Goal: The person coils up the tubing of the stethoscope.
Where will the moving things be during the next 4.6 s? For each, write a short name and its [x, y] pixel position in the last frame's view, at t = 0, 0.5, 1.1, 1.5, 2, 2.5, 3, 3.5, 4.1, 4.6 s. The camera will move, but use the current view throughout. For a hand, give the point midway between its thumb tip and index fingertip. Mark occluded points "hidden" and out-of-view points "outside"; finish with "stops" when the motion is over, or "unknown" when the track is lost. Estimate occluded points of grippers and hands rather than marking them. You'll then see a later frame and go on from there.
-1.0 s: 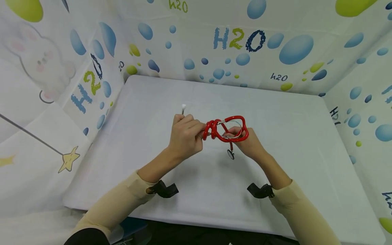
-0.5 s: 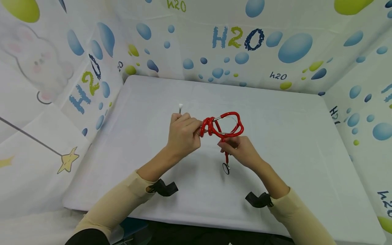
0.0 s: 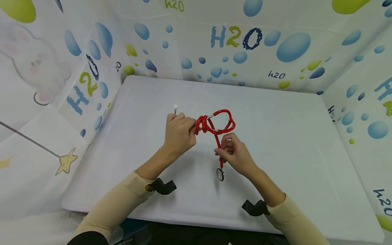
left hand: [191, 124] [190, 125] [191, 128] [191, 130] [193, 134] stops
right hand: [212, 148] [207, 157] [207, 157] [209, 153] [208, 149] [207, 146] stops

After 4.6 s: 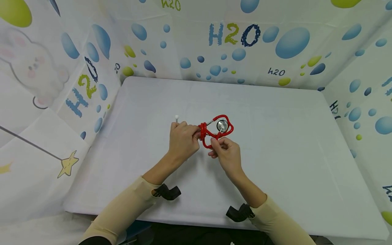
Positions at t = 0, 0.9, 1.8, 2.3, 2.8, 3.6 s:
red stethoscope: [206, 131] [207, 131] [208, 133] [209, 134] [210, 135] [213, 137]
left hand: [194, 132] [195, 132] [196, 135] [197, 136] [199, 138] [202, 141]
right hand: [206, 143] [207, 142] [208, 144] [208, 145] [210, 144] [215, 146]

